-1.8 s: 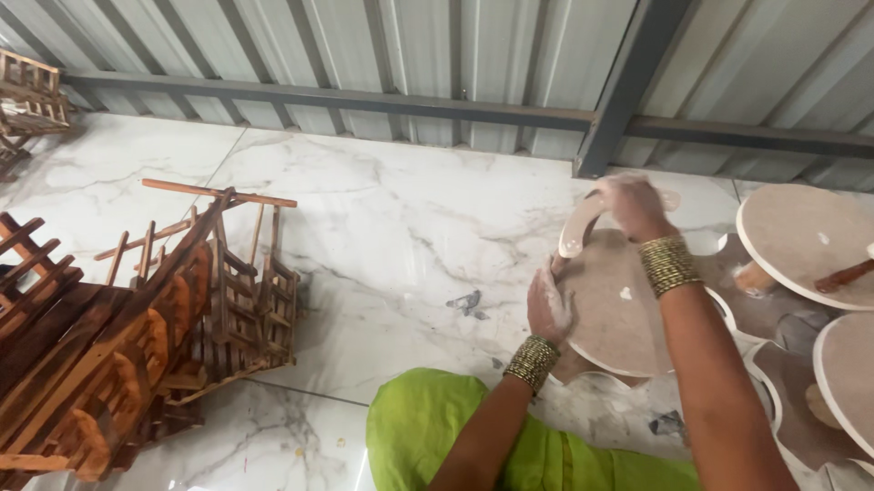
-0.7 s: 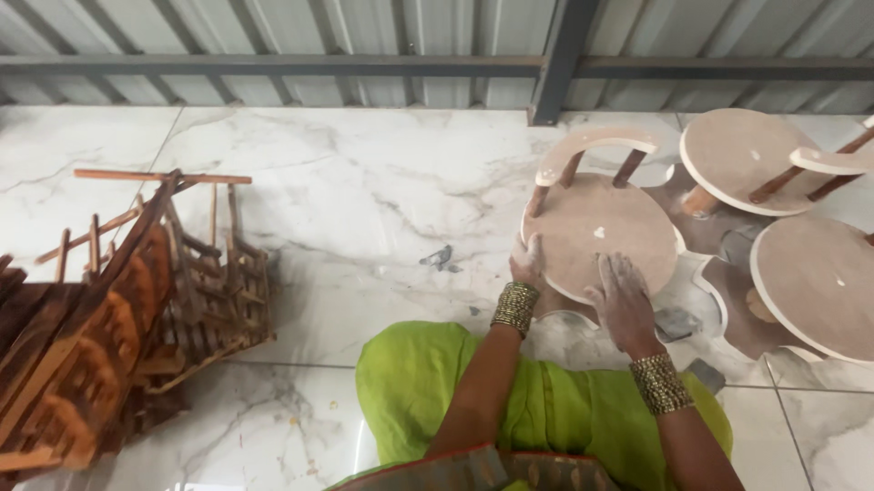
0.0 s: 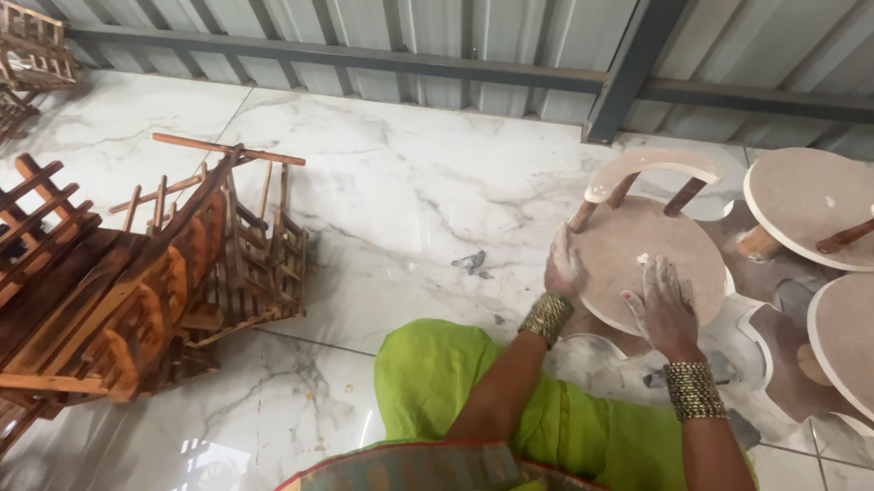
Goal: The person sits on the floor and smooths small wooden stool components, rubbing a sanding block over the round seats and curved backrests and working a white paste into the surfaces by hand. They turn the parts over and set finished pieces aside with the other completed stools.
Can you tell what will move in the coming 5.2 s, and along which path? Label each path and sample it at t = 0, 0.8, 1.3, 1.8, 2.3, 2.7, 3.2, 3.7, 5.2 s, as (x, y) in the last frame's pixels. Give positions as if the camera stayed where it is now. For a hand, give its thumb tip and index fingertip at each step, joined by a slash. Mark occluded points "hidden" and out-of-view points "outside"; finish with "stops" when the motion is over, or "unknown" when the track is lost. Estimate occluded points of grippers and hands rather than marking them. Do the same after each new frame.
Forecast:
folded piece of sandpaper: hidden (640, 284) (611, 286) (606, 278) (580, 266) (567, 254) (572, 254) hidden hidden
left hand: (576, 242)/(562, 213) (575, 279)/(559, 257) (604, 276)/(606, 268) (584, 262)/(587, 253) (565, 275)/(561, 246) (574, 253)/(556, 230) (598, 268)/(555, 230) (575, 215)/(572, 194) (622, 335)/(590, 309)
right hand: (623, 293)/(650, 256) (623, 285)/(639, 254) (606, 285)/(616, 256) (616, 273)/(619, 261) (571, 265)/(576, 262) (643, 285)/(664, 261) (635, 300)/(654, 263) (629, 301)/(650, 262) (633, 288)/(649, 252)

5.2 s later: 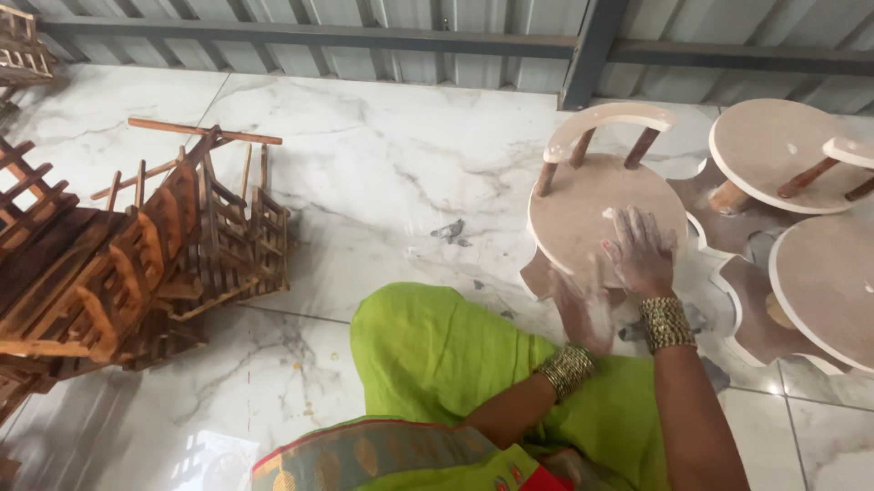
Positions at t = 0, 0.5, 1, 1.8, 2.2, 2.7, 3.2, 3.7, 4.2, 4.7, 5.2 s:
folded piece of sandpaper: hidden (640, 241) hidden hidden hidden hidden (628, 188) hidden hidden hidden (609, 104)
left hand: (588, 287)/(559, 264) (640, 223)/(648, 214) (609, 241)/(609, 203) (604, 246)/(606, 206) (597, 226)/(585, 184) (565, 188)/(536, 158) (578, 234)/(575, 212) (587, 237)/(584, 212) (594, 228)/(581, 205) (590, 231)/(578, 204) (580, 218)/(567, 201)
right hand: (600, 243)/(614, 207) (668, 242)/(637, 226) (721, 215)/(721, 208) (613, 297)/(618, 268) (614, 265)/(624, 236) (575, 213)/(568, 194) (648, 180)/(644, 172) (558, 189)/(543, 185) (566, 147)/(567, 150) (549, 202)/(551, 196) (602, 99)/(602, 99)

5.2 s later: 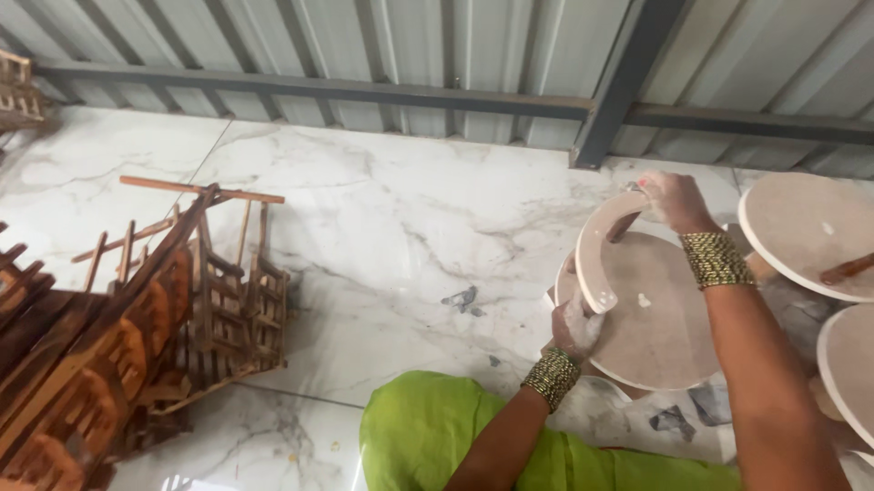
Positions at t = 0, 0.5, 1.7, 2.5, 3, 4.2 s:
small wooden stool with round seat and curved backrest: (640, 301) (639, 304) (638, 309) (652, 314) (660, 317) (599, 288)
folded piece of sandpaper: (636, 187) (697, 299) (723, 307) (673, 238) (744, 304) (674, 355)
left hand: (606, 304)/(592, 284) (602, 303)/(588, 292) (586, 304)/(581, 297) (595, 298)/(589, 278) (602, 294)/(590, 265) (606, 322)/(617, 300)
right hand: (629, 182)/(629, 180) (687, 301)/(689, 291) (709, 304)/(714, 297) (641, 237)/(629, 236) (741, 305)/(733, 306) (680, 331)/(678, 326)

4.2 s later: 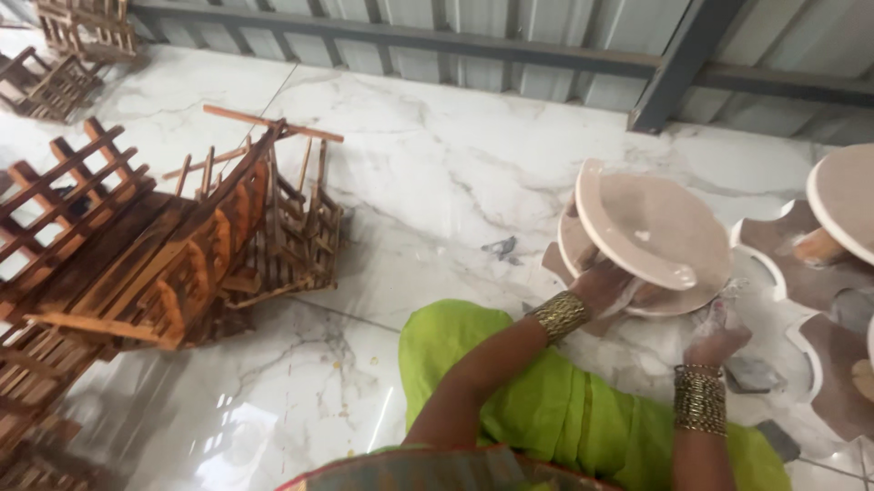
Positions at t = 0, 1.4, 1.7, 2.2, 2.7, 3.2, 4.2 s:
small wooden stool with round seat and curved backrest: (642, 241) (602, 178) stops
folded piece of sandpaper: (710, 314) (683, 275) hidden hidden hidden hidden hidden
left hand: (644, 275)/(659, 255) (620, 166)/(623, 158) (658, 187)/(647, 167) (651, 191)/(632, 180) (650, 192)/(634, 177) (659, 196)/(639, 174) (652, 194)/(630, 175)
right hand: (721, 290)/(720, 287) (700, 270)/(696, 279) (634, 187)/(639, 177) (604, 177)/(623, 175) (621, 174)/(628, 165) (619, 180)/(621, 176) (619, 184)/(624, 172)

